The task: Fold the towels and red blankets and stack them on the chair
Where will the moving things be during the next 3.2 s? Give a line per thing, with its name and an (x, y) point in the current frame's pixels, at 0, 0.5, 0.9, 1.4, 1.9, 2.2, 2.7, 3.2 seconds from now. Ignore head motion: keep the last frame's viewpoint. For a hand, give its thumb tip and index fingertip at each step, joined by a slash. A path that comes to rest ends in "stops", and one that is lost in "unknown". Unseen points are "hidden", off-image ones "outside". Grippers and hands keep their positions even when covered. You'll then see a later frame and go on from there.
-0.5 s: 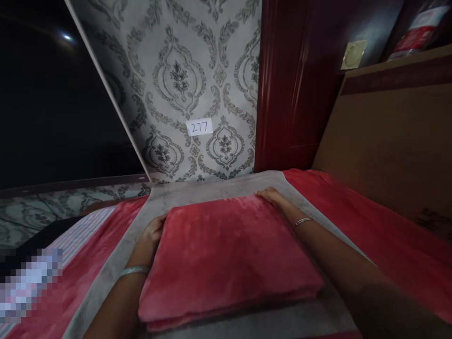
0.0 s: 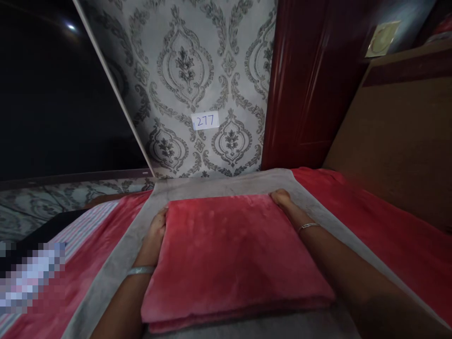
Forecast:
folded pinkish-red blanket: (232, 250) (232, 247) (235, 245) (236, 247) (236, 249) (234, 245) (240, 276) (233, 278)
left hand: (176, 208)/(182, 204) (173, 219)/(173, 211) (172, 261)/(167, 242) (167, 273)/(163, 252) (161, 311)/(182, 276) (154, 295)/(170, 267) (120, 183)/(128, 169) (182, 210)/(179, 208)
right hand: (266, 195)/(269, 198) (266, 210)/(266, 198) (296, 250)/(293, 228) (306, 261)/(304, 240) (311, 302)/(290, 264) (318, 279)/(296, 256) (327, 166)/(310, 154) (275, 204)/(274, 210)

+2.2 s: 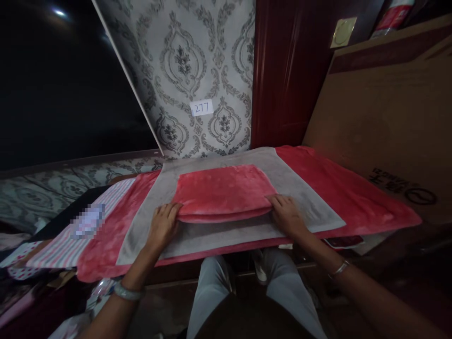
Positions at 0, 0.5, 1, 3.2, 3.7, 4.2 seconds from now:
folded pinkish-red blanket: (223, 192) (222, 193) (224, 216) (232, 214) (233, 213) (223, 213)
left hand: (174, 220)/(182, 207) (152, 146)/(153, 139) (186, 177)/(184, 177) (171, 244)/(174, 243) (162, 241)/(161, 236) unknown
right hand: (275, 207)/(264, 198) (274, 132)/(267, 127) (254, 170)/(255, 174) (288, 246)/(290, 249) (291, 240)/(294, 243) (295, 232)/(297, 239)

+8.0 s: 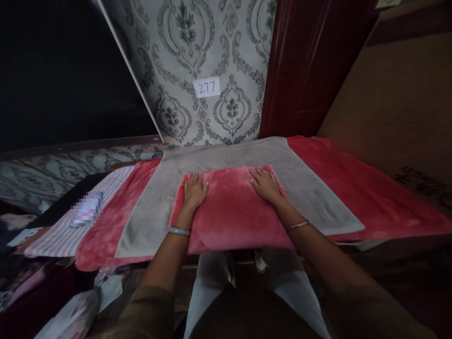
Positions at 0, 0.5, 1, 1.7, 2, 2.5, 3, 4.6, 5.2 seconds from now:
folded pinkish-red blanket: (230, 206) (230, 206) (230, 206) (230, 211) (229, 211) (226, 183) (232, 191) (221, 201) (220, 195)
left hand: (206, 182)/(203, 175) (211, 190)/(206, 180) (208, 182)/(206, 176) (187, 179)/(178, 178) (190, 176)/(187, 182) (164, 144)/(161, 144) (172, 211)/(175, 206) (179, 198)/(176, 193) unknown
right hand: (252, 181)/(249, 172) (249, 200)/(247, 200) (248, 181)/(246, 173) (262, 173)/(270, 167) (259, 170)/(264, 169) (278, 143)/(275, 141) (286, 202)/(284, 192) (277, 202)/(281, 189) (281, 187)/(271, 179)

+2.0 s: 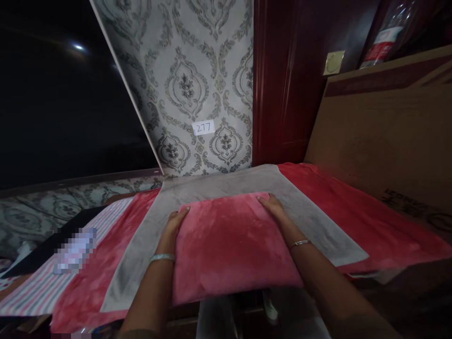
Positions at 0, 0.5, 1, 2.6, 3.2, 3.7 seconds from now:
folded pinkish-red blanket: (230, 243) (225, 214) (231, 221) (222, 233) (220, 226) (220, 252)
left hand: (190, 206)/(187, 213) (168, 179)/(165, 179) (171, 247)/(175, 240) (179, 231)/(175, 225) unknown
right hand: (257, 197)/(261, 196) (270, 173)/(268, 171) (286, 231)/(283, 219) (278, 230)/(281, 216) (278, 216)/(269, 206) (288, 270)/(279, 244)

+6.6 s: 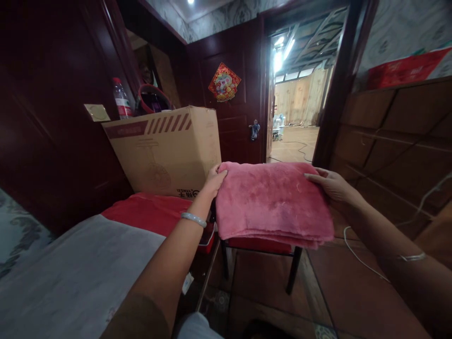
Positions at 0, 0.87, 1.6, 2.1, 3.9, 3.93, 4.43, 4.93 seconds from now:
left hand: (228, 172)/(228, 164) (260, 194)/(257, 173) (239, 218)/(244, 194) outside/(80, 324) outside outside unknown
right hand: (300, 176)/(298, 172) (273, 213)/(259, 193) (274, 247)/(258, 242) (175, 315)/(165, 323) (64, 320)/(62, 308) (68, 312)/(67, 300) unknown

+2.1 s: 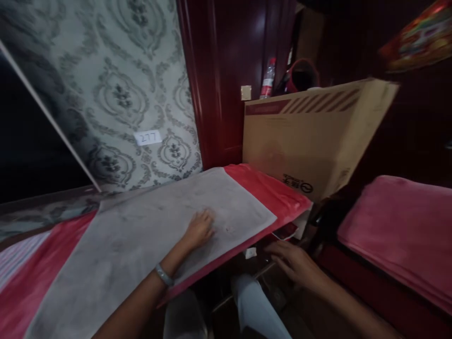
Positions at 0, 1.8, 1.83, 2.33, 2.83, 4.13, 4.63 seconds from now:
left hand: (214, 230)/(215, 214) (145, 221)/(143, 215) (141, 221)/(139, 216) unknown
right hand: (274, 255)/(263, 253) (203, 207)/(202, 201) (205, 205)/(203, 199) unknown

